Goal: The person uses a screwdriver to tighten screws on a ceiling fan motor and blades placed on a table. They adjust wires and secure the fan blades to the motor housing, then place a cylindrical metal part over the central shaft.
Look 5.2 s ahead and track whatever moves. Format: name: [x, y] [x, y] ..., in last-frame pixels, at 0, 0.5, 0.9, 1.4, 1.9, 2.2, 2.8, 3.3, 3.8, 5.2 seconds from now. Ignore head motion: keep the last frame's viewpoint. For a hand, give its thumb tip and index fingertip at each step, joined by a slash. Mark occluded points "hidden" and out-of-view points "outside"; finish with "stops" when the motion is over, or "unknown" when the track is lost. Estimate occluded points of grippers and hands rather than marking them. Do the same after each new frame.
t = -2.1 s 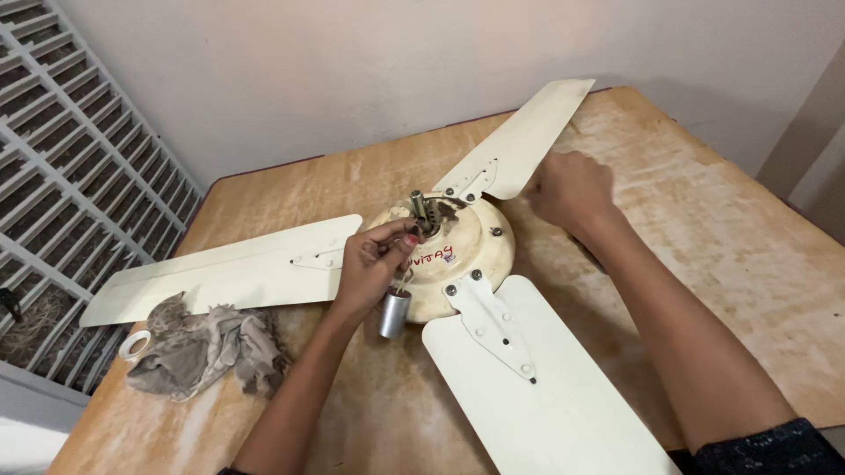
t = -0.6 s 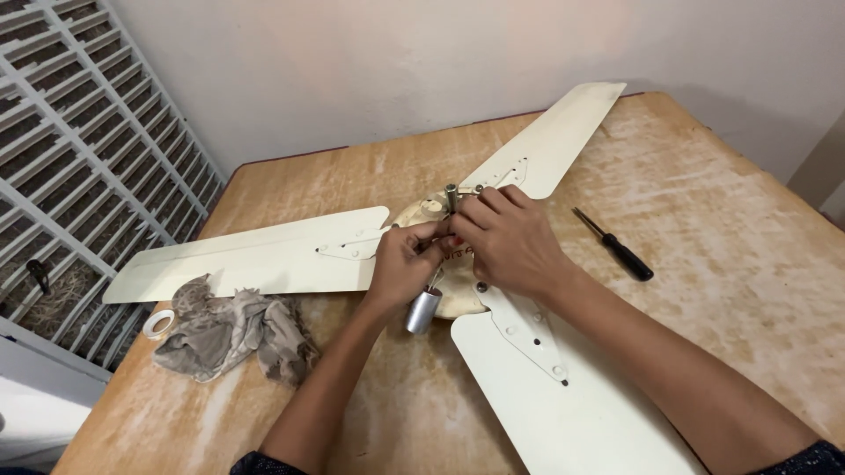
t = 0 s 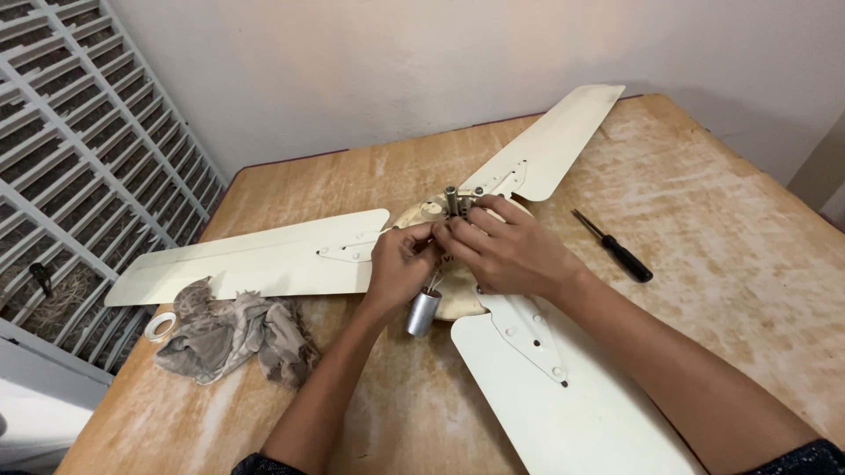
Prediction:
left hand: [442, 241]/[453, 232] [439, 242]/[452, 236] [448, 237]/[452, 223] [451, 244]/[454, 224] [450, 241]/[455, 226] [448, 243]/[457, 228] [442, 250]/[457, 231] [450, 241]/[454, 225] [445, 244]/[456, 228] [496, 272]/[493, 254]
right hand: [461, 248]/[439, 224] [468, 245]/[458, 236] [473, 239]/[463, 227] [483, 239]/[475, 231] [491, 242]/[485, 235] [491, 244]/[485, 245] [485, 245]/[472, 251] [474, 234]/[483, 242] [467, 226]/[482, 252] [615, 247]/[620, 231]

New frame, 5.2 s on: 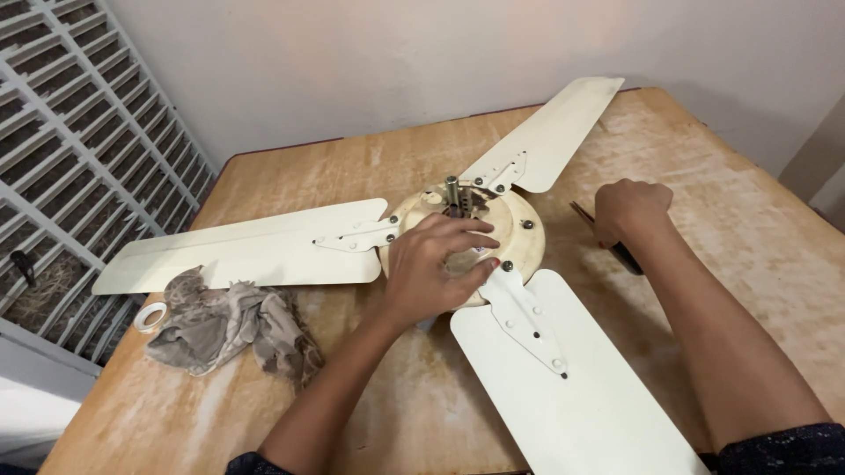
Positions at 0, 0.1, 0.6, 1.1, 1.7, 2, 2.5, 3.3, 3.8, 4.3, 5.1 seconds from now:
black-handled screwdriver: [613, 243] [615, 243] [542, 145] [495, 168] [569, 145] [573, 178] [543, 212] [553, 216] [551, 209] [553, 206] [537, 220]
left hand: [492, 263]/[490, 246] [493, 266]/[495, 251] [470, 221]/[466, 173] [437, 221]/[449, 194] [496, 240]/[492, 212] [497, 266]/[510, 235] [489, 256]/[498, 242] [497, 263]/[517, 223] [505, 273]/[513, 221] [476, 262]/[483, 206] [488, 263]/[510, 241]
right hand: [610, 242]/[615, 226] [607, 240]/[615, 222] [572, 148]/[557, 146] [519, 165]/[520, 143] [581, 133]/[575, 127] [582, 171]/[579, 155] [547, 211]/[556, 200] [531, 217]/[548, 203] [532, 216]/[545, 200] [538, 215]/[534, 201] [513, 237]/[524, 231]

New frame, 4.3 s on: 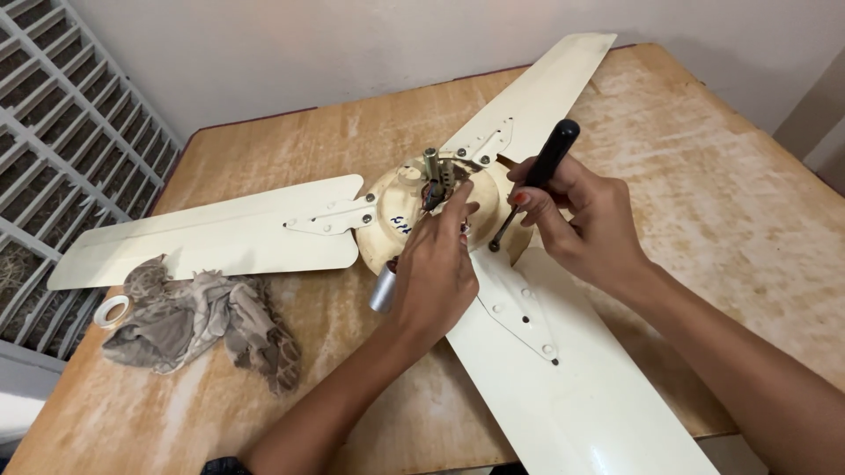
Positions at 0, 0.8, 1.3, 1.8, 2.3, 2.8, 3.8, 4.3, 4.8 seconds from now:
black-handled screwdriver: [535, 181] [508, 198] [502, 185] [505, 173] [513, 182] [507, 179] [514, 186] [509, 194] [501, 187]
left hand: [458, 243]/[463, 182] [471, 242]/[493, 219] [476, 241]/[495, 219] [482, 238]/[490, 220] [475, 240]/[494, 224] [483, 230]/[494, 221] [480, 243]/[496, 229] [474, 244]/[496, 232] [484, 246]/[497, 232]
right hand: [522, 190]/[518, 175] [496, 215]/[507, 208] [503, 193]/[505, 162] [492, 178]/[521, 171] [501, 191]/[494, 139] [496, 188]/[502, 153] [483, 182]/[519, 166] [497, 202]/[491, 164] [494, 194]/[494, 171]

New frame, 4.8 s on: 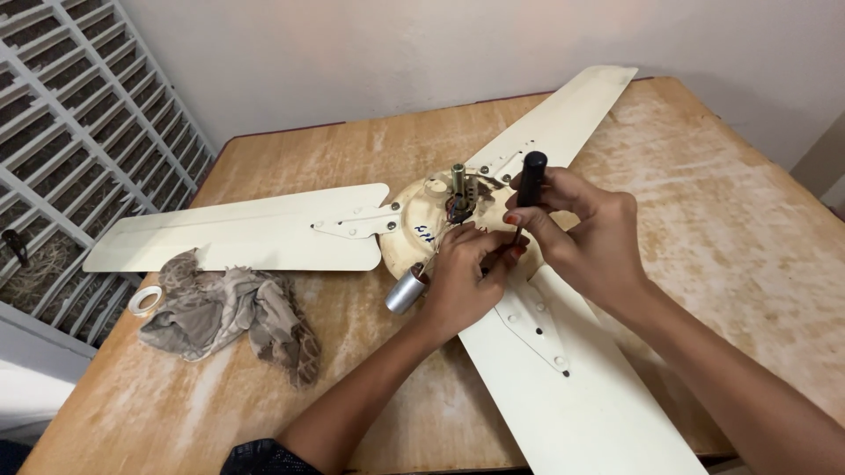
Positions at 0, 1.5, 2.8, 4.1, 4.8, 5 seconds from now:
black-handled screwdriver: [524, 202] [550, 187] [582, 164] [561, 149] stops
left hand: [503, 258]/[516, 244] [511, 249]/[519, 239] [511, 250]/[520, 230] [535, 211]/[551, 188] [535, 198]/[546, 191] [531, 200]/[548, 194]
right hand: [517, 208]/[518, 187] [534, 190]/[549, 168] [578, 161]/[591, 143] [572, 158]/[566, 141] [544, 153]/[564, 147] [555, 157]/[549, 117]

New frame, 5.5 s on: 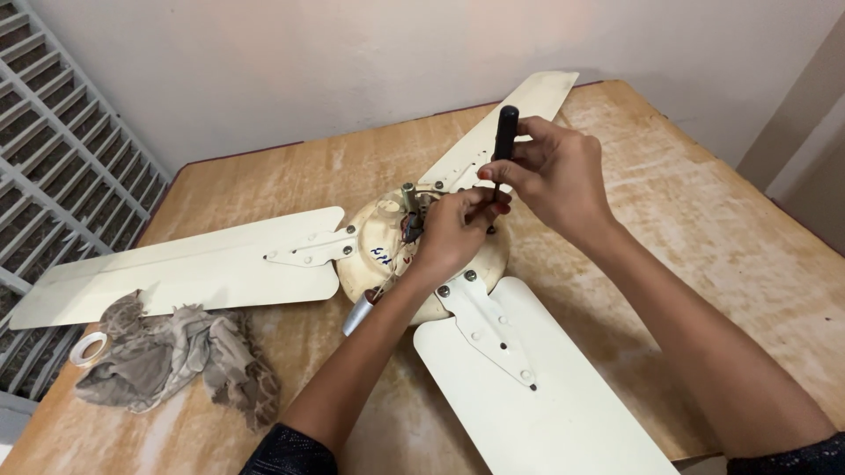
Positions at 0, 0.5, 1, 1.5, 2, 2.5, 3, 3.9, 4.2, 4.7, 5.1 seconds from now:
black-handled screwdriver: [500, 161] [509, 190] [485, 205] [487, 207] [485, 207] [478, 207] [481, 204] stops
left hand: [496, 207]/[504, 203] [498, 241]/[508, 239] [477, 253]/[492, 242] [474, 257]/[487, 246] [472, 258]/[488, 242] [471, 256]/[489, 244] [469, 254]/[487, 241] [473, 252]/[484, 246] stops
right hand: [495, 164]/[500, 138] [502, 183]/[501, 157] [476, 204]/[485, 186] [479, 209]/[484, 189] [477, 207]/[481, 186] [476, 210]/[468, 191] [480, 206]/[476, 185] [484, 181]/[490, 138] [484, 179]/[489, 139] [478, 184]/[483, 135] [494, 178]/[486, 132]

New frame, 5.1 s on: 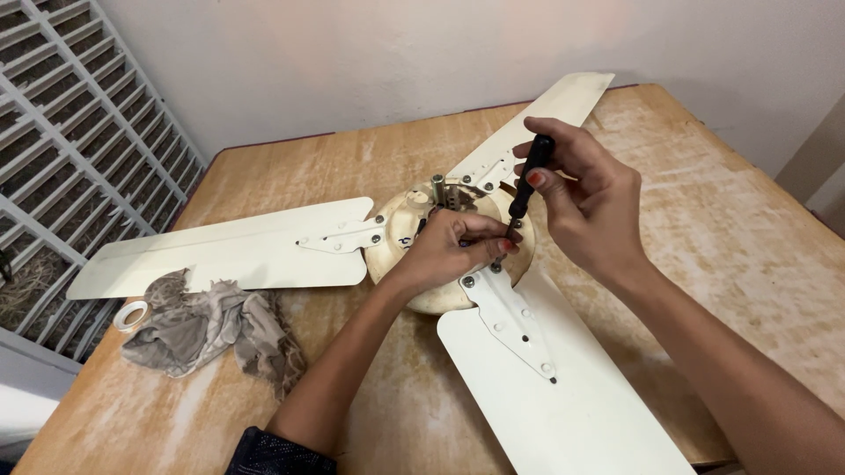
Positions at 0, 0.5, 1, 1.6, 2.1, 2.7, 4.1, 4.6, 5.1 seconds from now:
black-handled screwdriver: [522, 198] [522, 199] [520, 197] [520, 199] [521, 198] [519, 197] [511, 198] [514, 197] [491, 212]
left hand: [507, 249]/[516, 237] [509, 250]/[516, 239] [508, 249]/[516, 238] [509, 250]/[515, 239] [507, 248]/[514, 238] [508, 249]/[515, 239] [506, 249]/[517, 240] [497, 252]/[510, 246] [475, 264]/[492, 250]
right hand: [533, 171]/[528, 123] [524, 174]/[521, 125] [523, 168]/[525, 124] [517, 172]/[522, 128] [514, 175]/[521, 134] [516, 173]/[529, 131] [503, 190]/[522, 146] [515, 181]/[524, 140] [489, 206]/[503, 165]

